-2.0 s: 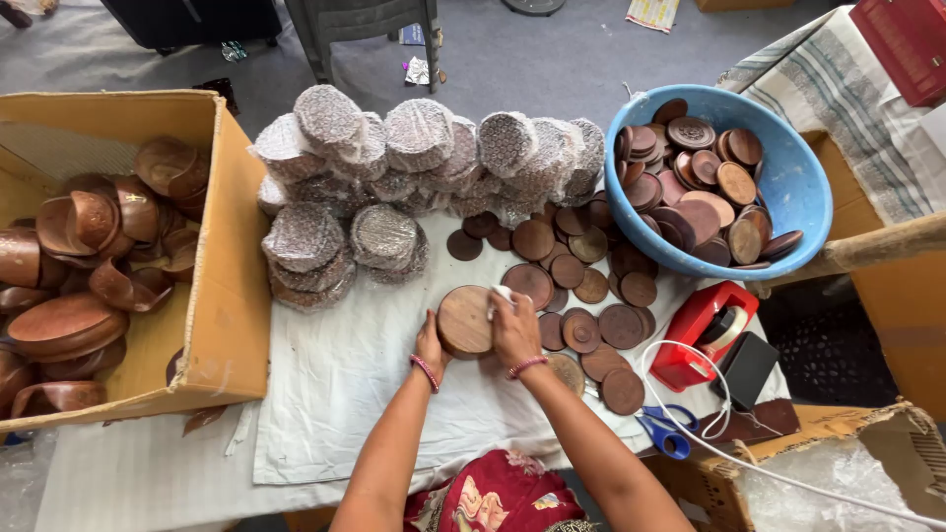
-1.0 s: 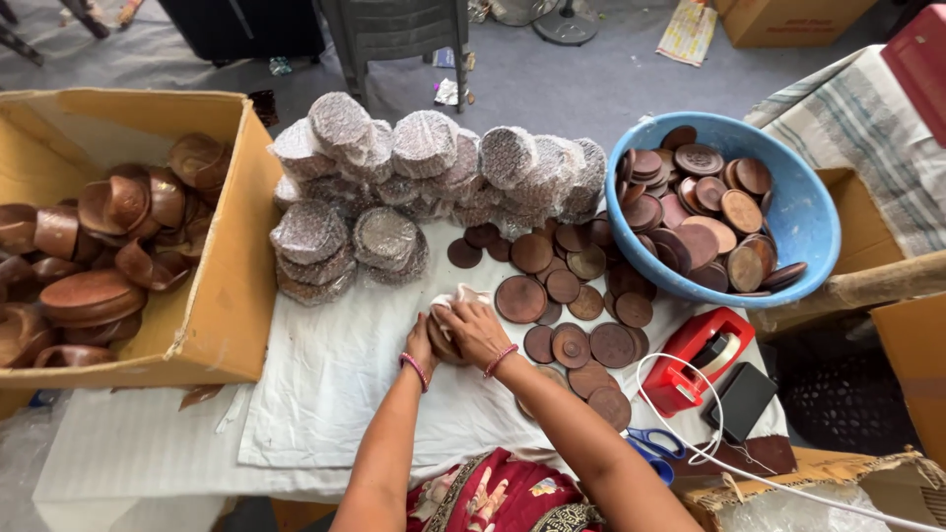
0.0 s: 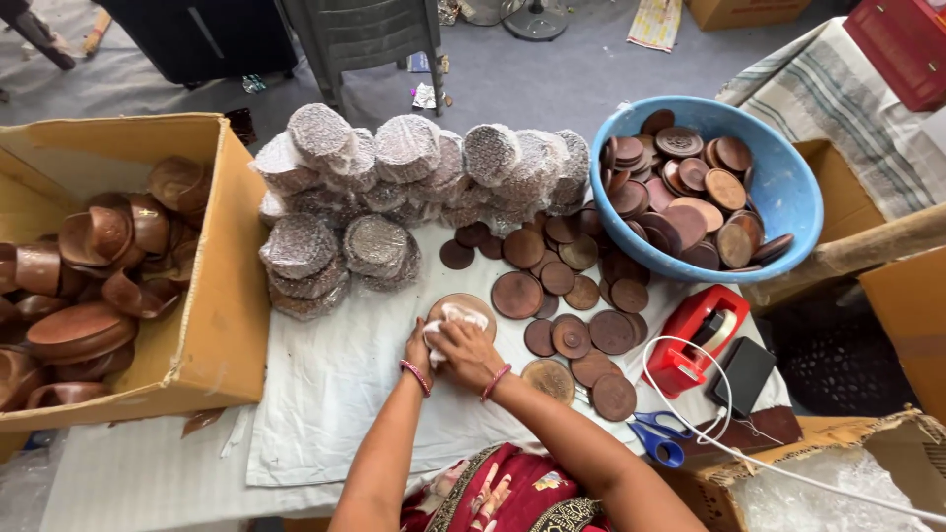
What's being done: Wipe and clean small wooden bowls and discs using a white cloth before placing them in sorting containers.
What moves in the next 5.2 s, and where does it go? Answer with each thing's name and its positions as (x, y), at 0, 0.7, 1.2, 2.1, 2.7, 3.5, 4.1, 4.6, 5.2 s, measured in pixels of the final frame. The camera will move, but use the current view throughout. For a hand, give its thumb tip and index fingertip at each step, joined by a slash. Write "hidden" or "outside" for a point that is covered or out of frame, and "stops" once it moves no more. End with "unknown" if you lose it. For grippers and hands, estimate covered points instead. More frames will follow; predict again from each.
round wooden bowl: (460, 327) (470, 332) (464, 336) (470, 358) (464, 345) (458, 344) (460, 343) (460, 339) (469, 332)
small white wiping cloth: (452, 324) (477, 292) (473, 307) (478, 325) (488, 323) (470, 314) (482, 314) (477, 307) (443, 311)
left hand: (418, 317)/(437, 318) (446, 313)/(473, 326) (442, 321)/(467, 325) (479, 378)/(463, 355) (469, 363)/(449, 336) (472, 358)/(448, 335) (466, 362)/(443, 335) (477, 353)/(452, 336) (407, 311)/(449, 303)
right hand: (437, 364)/(428, 334) (468, 311)/(468, 284) (470, 305)/(467, 286) (467, 320)/(465, 321) (479, 305)/(472, 313) (464, 298)/(462, 304) (475, 297)/(469, 310) (480, 285)/(470, 293) (427, 336)/(428, 304)

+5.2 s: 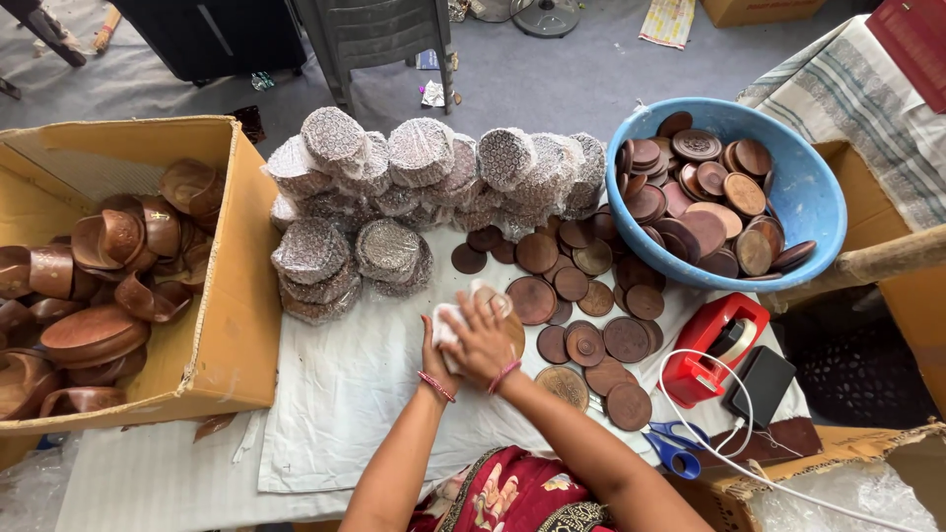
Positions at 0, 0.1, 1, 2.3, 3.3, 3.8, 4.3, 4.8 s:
round wooden bowl: (483, 337) (472, 345) (477, 336) (478, 338) (480, 339) (474, 350) (464, 336) (475, 333)
small white wiping cloth: (458, 316) (472, 310) (508, 348) (486, 361) (462, 355) (472, 324) (478, 323) (466, 349)
left hand: (422, 316)/(463, 308) (420, 319)/(463, 319) (437, 327)/(461, 327) (435, 330)/(460, 328) (410, 332)/(460, 324) (451, 337)/(460, 325) (440, 336)/(446, 324) (398, 342)/(446, 323)
right hand: (442, 342)/(443, 310) (464, 321)/(464, 298) (512, 337)/(503, 329) (490, 368)/(485, 354) (462, 382)/(451, 361) (470, 315)/(471, 307) (475, 328)/(491, 301) (459, 379)/(440, 366)

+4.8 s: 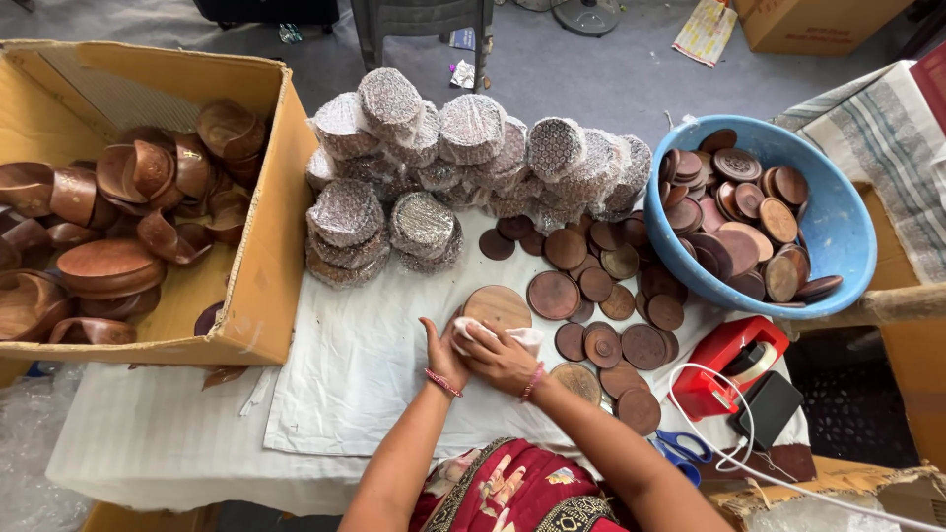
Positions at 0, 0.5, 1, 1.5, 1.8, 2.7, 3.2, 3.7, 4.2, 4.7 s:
round wooden bowl: (495, 319) (492, 319) (488, 322) (482, 313) (476, 313) (477, 321) (479, 319) (484, 316) (489, 313) (481, 321)
small white wiping cloth: (488, 334) (488, 334) (496, 290) (506, 306) (471, 293) (474, 306) (474, 300) (546, 310) (459, 304) (489, 296)
left hand: (419, 319)/(467, 306) (433, 310)/(472, 305) (469, 320)/(469, 305) (464, 318)/(462, 301) (439, 313)/(467, 303) (420, 312)/(463, 296) (422, 312)/(461, 297) (422, 311)/(458, 299) (424, 312)/(464, 299) (446, 311)/(470, 298)
right hand: (478, 362)/(461, 348) (495, 370)/(474, 361) (495, 293)/(493, 279) (490, 326)/(519, 291) (445, 314)/(458, 275) (467, 336)/(469, 296) (463, 329)/(475, 285) (524, 329)/(502, 311) (452, 347)/(450, 301) (477, 318)/(484, 281)

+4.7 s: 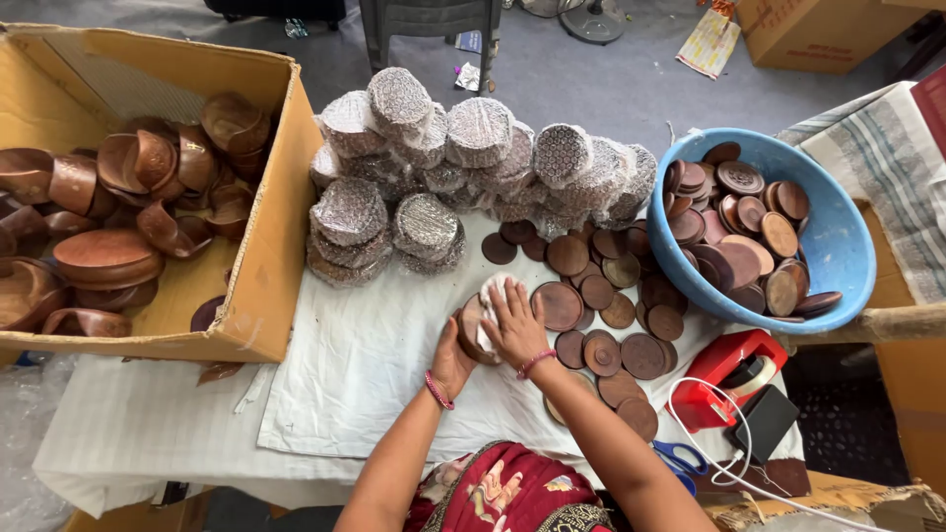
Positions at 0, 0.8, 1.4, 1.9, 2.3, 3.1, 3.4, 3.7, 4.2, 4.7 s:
round wooden bowl: (485, 328) (487, 330) (494, 323) (491, 325) (481, 329) (478, 327) (490, 329) (486, 331) (490, 307) (523, 308)
small white wiping cloth: (494, 303) (497, 316) (464, 342) (483, 321) (484, 298) (470, 325) (508, 327) (487, 331) (507, 292) (477, 322)
left hand: (450, 317)/(474, 304) (462, 323)/(465, 308) (430, 315)/(472, 310) (434, 312)/(467, 304) (434, 312)/(469, 302) (438, 314)/(470, 305) (438, 313)/(468, 306) (445, 313)/(482, 311) (511, 327)/(508, 312) (535, 335)/(524, 314)
right hand: (481, 324)/(488, 288) (492, 325)/(491, 296) (470, 356)/(463, 326) (489, 346)/(489, 317) (465, 331)/(478, 289) (458, 319)/(465, 281) (502, 329)/(528, 293) (488, 327)/(505, 291) (507, 289)/(517, 259) (523, 310)/(497, 310)

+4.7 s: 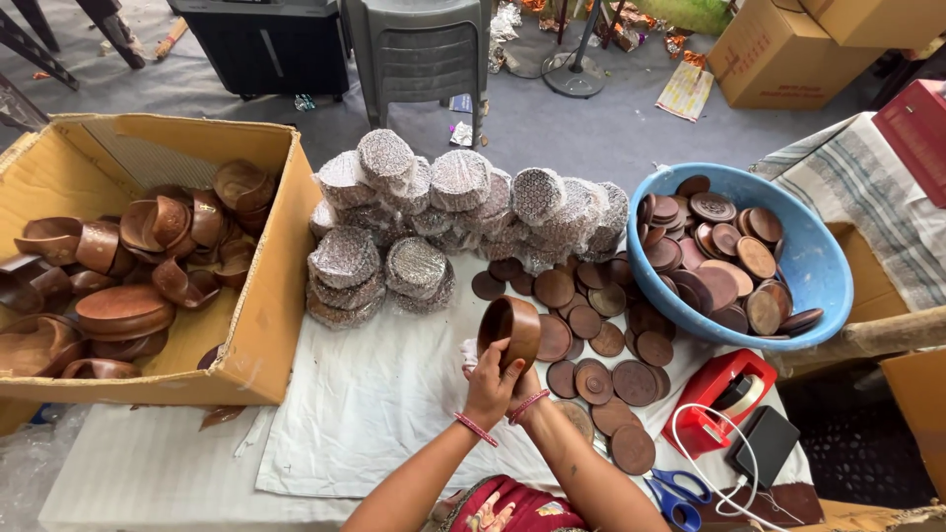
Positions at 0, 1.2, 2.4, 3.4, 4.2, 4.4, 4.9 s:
round wooden bowl: (508, 334) (486, 343) (486, 335) (488, 340) (495, 346) (505, 349) (510, 346)
small white wiping cloth: (470, 353) (495, 341) (474, 338) (479, 332) (505, 340) (497, 386) (496, 372)
left hand: (521, 359)/(510, 341) (500, 386)/(445, 316) (499, 385)/(441, 317) (493, 383)/(450, 319) (486, 367)/(474, 336) (503, 380)/(498, 345) (507, 375)/(502, 326)
right hand: (513, 338)/(489, 340) (500, 366)/(497, 367) (484, 356)/(475, 344) (472, 355)/(474, 339) (489, 355)/(493, 350) (494, 371)/(496, 365) (499, 376)/(490, 355)

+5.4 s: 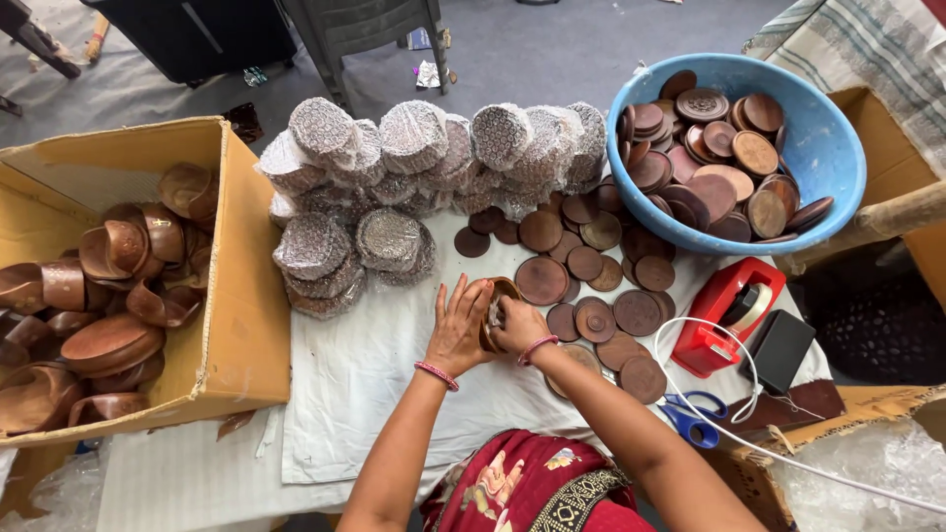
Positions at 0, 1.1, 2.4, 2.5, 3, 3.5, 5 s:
round wooden bowl: (500, 310) (508, 322) (479, 327) (478, 323) (475, 332) (474, 324) (459, 322)
small white wiping cloth: (495, 313) (517, 323) (482, 291) (497, 313) (478, 295) (493, 313) (462, 336)
left hand: (504, 353)/(488, 282) (505, 366)/(499, 292) (478, 339)/(464, 284) (488, 341)/(462, 284) (486, 339)/(467, 291) (482, 340)/(464, 287) (454, 297)/(453, 287)
right hand: (493, 324)/(495, 303) (526, 315)/(524, 288) (492, 304)/(480, 288) (499, 304)/(490, 285) (487, 314)/(474, 297) (495, 307)/(483, 285) (455, 343)/(446, 326)

